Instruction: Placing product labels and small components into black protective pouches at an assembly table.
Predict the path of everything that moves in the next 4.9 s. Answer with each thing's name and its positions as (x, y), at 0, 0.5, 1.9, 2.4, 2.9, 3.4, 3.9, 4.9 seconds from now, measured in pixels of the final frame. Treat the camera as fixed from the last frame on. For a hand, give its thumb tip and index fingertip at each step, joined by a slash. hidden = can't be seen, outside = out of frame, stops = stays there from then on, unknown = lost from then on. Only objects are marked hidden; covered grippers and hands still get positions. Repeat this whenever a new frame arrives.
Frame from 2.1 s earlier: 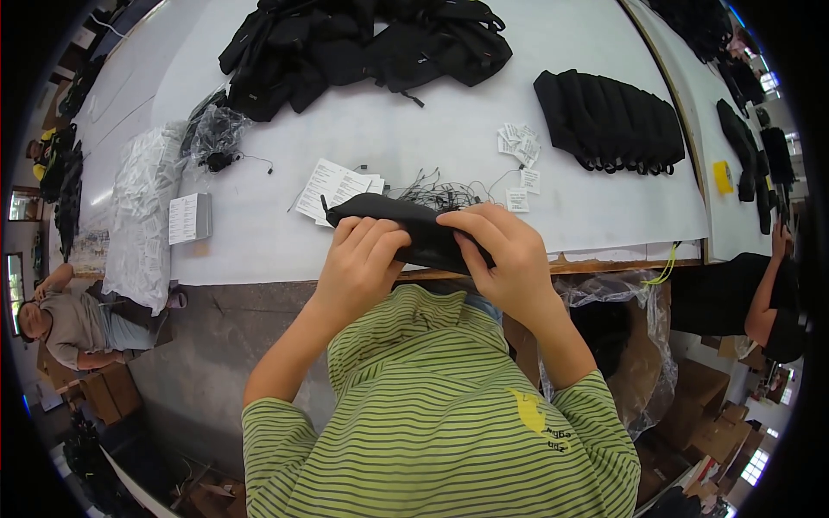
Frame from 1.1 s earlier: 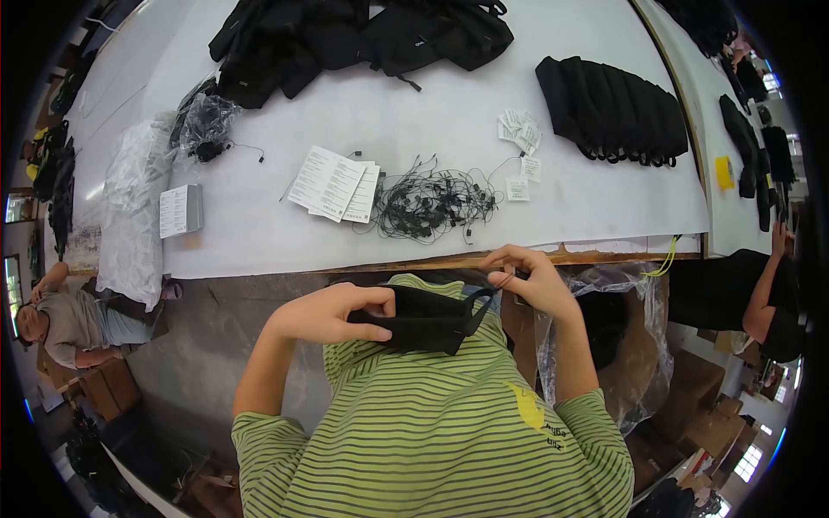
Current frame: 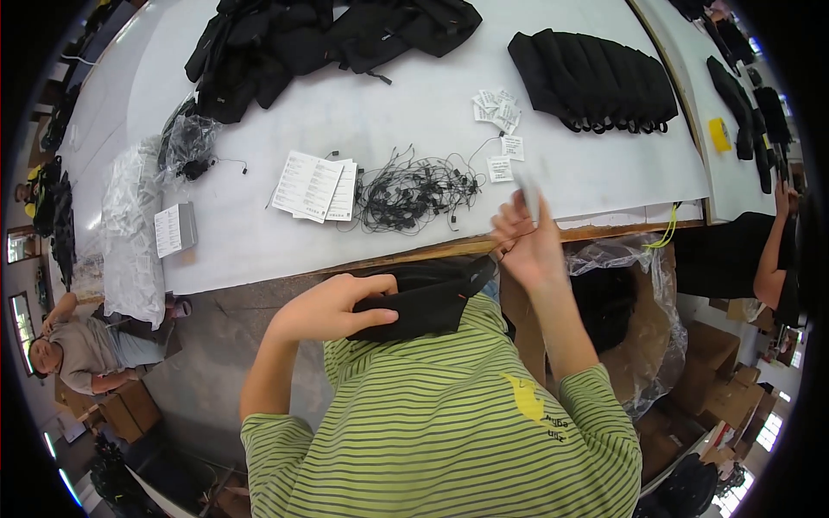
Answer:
black zippered pouch: (414, 300) (427, 292) (515, 226) (392, 190) (385, 196) (443, 240) (413, 230) (395, 210)
black and white hang tag: (527, 197) (504, 198) hidden hidden hidden hidden hidden hidden
left hand: (397, 317)/(385, 303) (406, 316)/(397, 300) (503, 212)/(511, 188) (396, 191)/(387, 169) (392, 197)/(372, 166) (454, 241)/(456, 204) (413, 212)/(420, 194) (349, 193)/(368, 181)
right hand: (536, 187)/(514, 197) (508, 190)/(498, 202) (531, 254)/(539, 243) (440, 245)/(449, 218) (474, 221)/(464, 230) (480, 171)/(475, 154) (451, 223)/(456, 210) (438, 250)/(413, 215)

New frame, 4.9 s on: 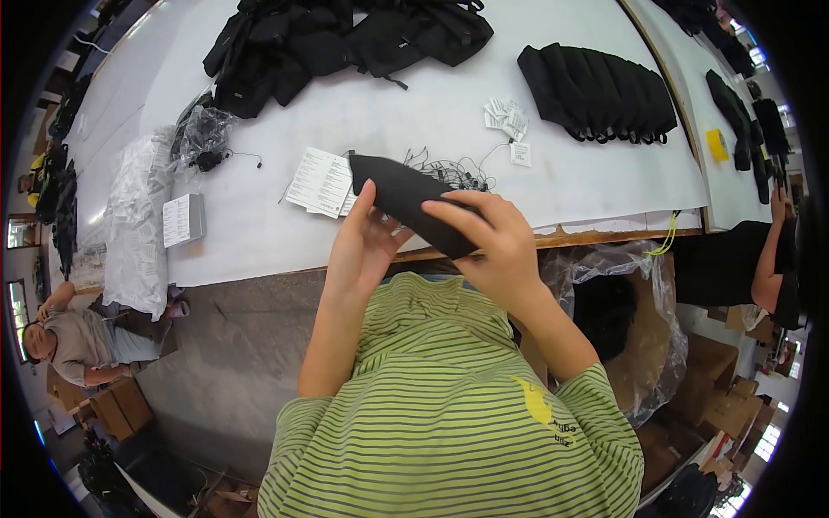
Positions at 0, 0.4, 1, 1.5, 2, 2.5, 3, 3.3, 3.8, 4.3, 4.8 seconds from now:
black zippered pouch: (412, 205) (451, 210) (510, 240) (645, 128) (671, 114) (699, 105) (658, 107) (667, 119) (661, 107) (655, 92) (655, 92)
black and white hang tag: (312, 179) (312, 179) (312, 179) (312, 179) (312, 179) (312, 179) (312, 179) (312, 179) (312, 179) (317, 193) (326, 189)
black tag string: hidden hidden hidden hidden hidden hidden hidden hidden (483, 174) (483, 174) (502, 168)
left hand: (368, 188)/(385, 179) (396, 198)/(391, 179) (446, 250)/(455, 230) (364, 181)/(365, 167) (323, 207)/(323, 196) (318, 203)/(318, 197) (326, 203)/(327, 196) (324, 206)/(327, 198) (345, 203)/(319, 177) (332, 203)/(285, 185) (319, 194)/(299, 189)
right hand: (452, 244)/(432, 206) (506, 202)/(496, 190) (531, 215)/(519, 217) (659, 134)/(658, 115) (663, 126)/(668, 113) (696, 123)/(702, 112) (666, 120)/(665, 106) (668, 130)/(687, 141) (666, 126)/(674, 135) (491, 171)/(486, 159) (516, 153)/(520, 157)

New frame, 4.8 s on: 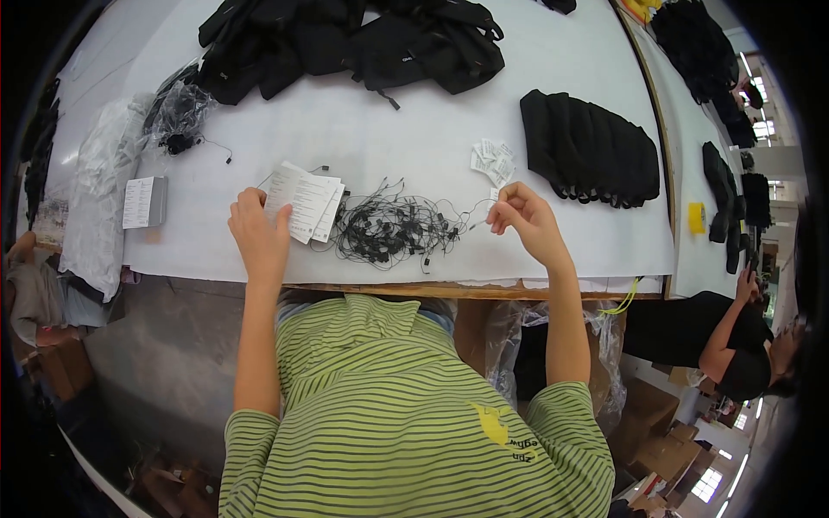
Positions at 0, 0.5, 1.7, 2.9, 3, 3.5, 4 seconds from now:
black zippered pouch: (321, 45) (321, 45) (321, 45) (320, 46) (312, 48) (326, 168) (337, 184)
black and white hang tag: (293, 199) (300, 216) (391, 274) (421, 282) (414, 279) (374, 244) (381, 243)
black tag string: (477, 207) (505, 236) (423, 257) (433, 268) (427, 265) (352, 212) (351, 222)
left hand: (284, 203)/(264, 194) (306, 218)/(290, 198) (407, 273)/(404, 260) (359, 66)/(353, 72) (339, 76)/(333, 82) (331, 218)/(345, 207) (313, 215)/(313, 212)
right hand: (496, 204)/(499, 209) (530, 238)/(539, 235) (425, 269)/(431, 262) (437, 280)/(435, 282) (432, 278)/(430, 280) (365, 225)/(367, 216) (375, 233)/(377, 223)

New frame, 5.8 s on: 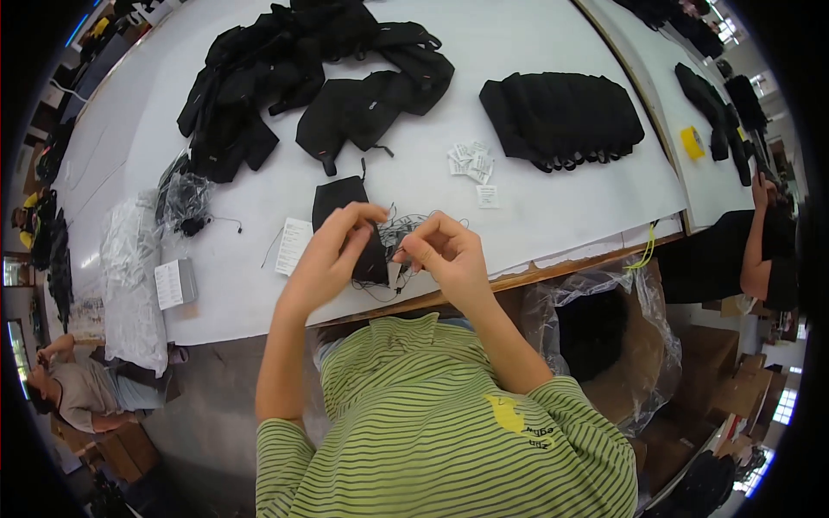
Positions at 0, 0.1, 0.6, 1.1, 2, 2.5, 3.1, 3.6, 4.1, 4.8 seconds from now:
black zippered pouch: (347, 223) (369, 227) (376, 212) (392, 200) (405, 249) (361, 237) (361, 288) (389, 305) (380, 307) (426, 318)
black and white hang tag: (399, 269) (422, 247) (459, 181) (490, 211) (458, 248) (440, 270) (535, 213) (449, 232) (470, 216) hidden
black tag string: (392, 246) (417, 230) (468, 205) (476, 200) hidden hidden (484, 236) hidden hidden hidden
left hand: (369, 247)/(381, 231) (360, 225)/(389, 206) (346, 212)/(348, 191) (363, 205)/(361, 190) (381, 262)/(367, 250) (339, 250)/(329, 244) (335, 298)/(321, 285) (362, 315)/(350, 303) (355, 320)/(341, 306) (407, 330)/(408, 315)
right hand: (403, 245)/(408, 249) (442, 215)/(443, 224) (507, 196)/(502, 207) (518, 213)/(515, 226) (458, 282)/(458, 218) (452, 259)/(435, 243) (540, 213)/(532, 216) (462, 218)/(446, 232) (481, 211)/(467, 230) (445, 345)/(450, 324)

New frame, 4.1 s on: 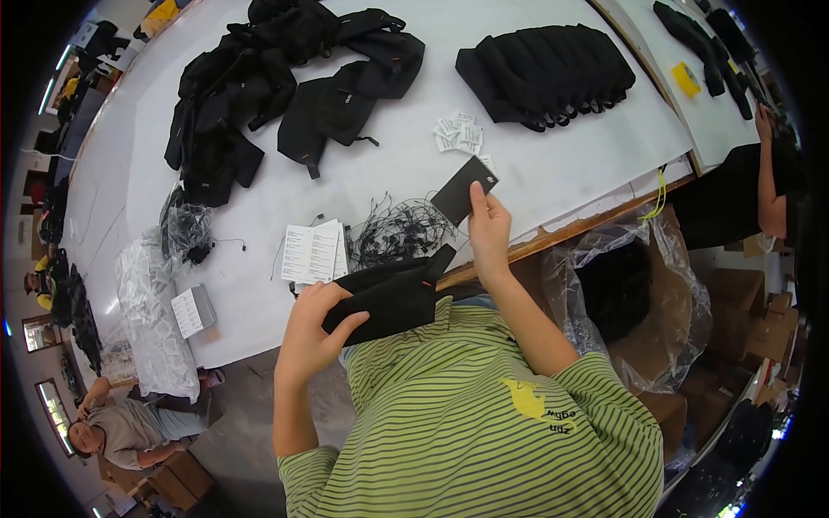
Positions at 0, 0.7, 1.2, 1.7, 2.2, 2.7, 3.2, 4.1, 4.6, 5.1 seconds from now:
black zippered pouch: (386, 299) (433, 303) (444, 296) (435, 238) (369, 227) (390, 249) (391, 255) (397, 229) (410, 245) (453, 180)
small white sachet: hidden hidden (454, 133) (404, 132) hidden hidden hidden hidden hidden hidden
left hand: (363, 316)/(347, 305) (418, 318)/(416, 303) (453, 139)/(453, 130) (404, 134)/(408, 120) (375, 231)/(369, 204) (401, 246)/(397, 225) (397, 231)/(398, 217) (352, 231)/(351, 208) (354, 230)/(356, 225) (382, 147)/(381, 139)
right hand: (473, 184)/(463, 206) (457, 328)/(461, 305) (484, 313)/(495, 298) (478, 262)/(487, 250) (426, 262)/(433, 242) (460, 214)/(434, 201) (434, 240)/(439, 234) (445, 250)/(423, 203) (478, 208)/(467, 204) (484, 195)/(480, 171)

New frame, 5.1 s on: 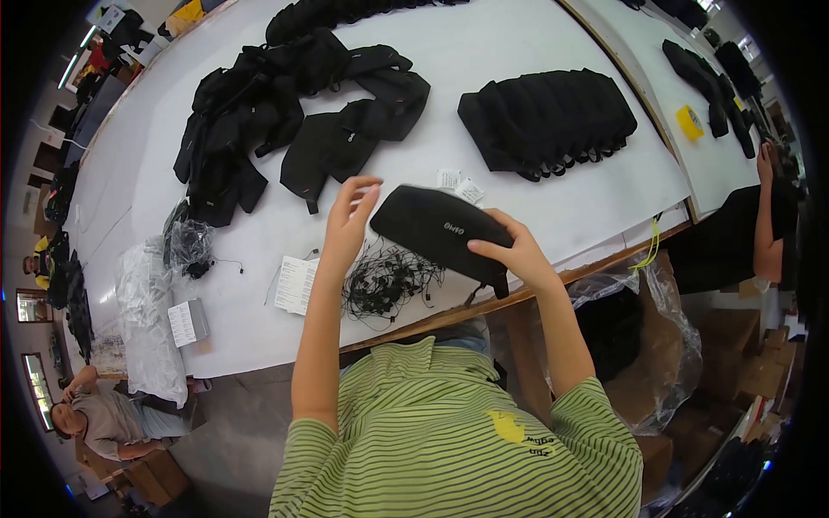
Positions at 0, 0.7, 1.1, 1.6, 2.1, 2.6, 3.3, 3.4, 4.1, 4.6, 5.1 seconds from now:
black zippered pouch: (440, 233) (441, 145) (471, 122) (461, 135) stops
black and white hang tag: (293, 285) (293, 285) (293, 285) (293, 285) (304, 285) (300, 281) (297, 279) (308, 281) (382, 301) (398, 322) (407, 339)
black tag string: hidden hidden hidden hidden (450, 248) (470, 252) (493, 256) (485, 255) (412, 282) (410, 292) (405, 301)
left hand: (378, 192)/(379, 183) (439, 118)/(425, 121) (458, 103)/(465, 112) (449, 188)/(448, 172) (305, 261)/(300, 252) (295, 284)/(275, 268) (291, 281)/(283, 280) (295, 281)/(290, 277) (394, 299)/(388, 287) (380, 296)/(395, 302) (395, 302)/(396, 305)
right hand: (471, 246)/(471, 221) (488, 156)/(478, 121) (506, 134)/(509, 104) (473, 169)/(466, 144) (470, 249)/(478, 243) (486, 250)/(491, 246) (508, 239)/(516, 238) (498, 239)/(502, 242) (413, 289)/(419, 286) (416, 297)/(420, 291) (405, 307)/(413, 304)

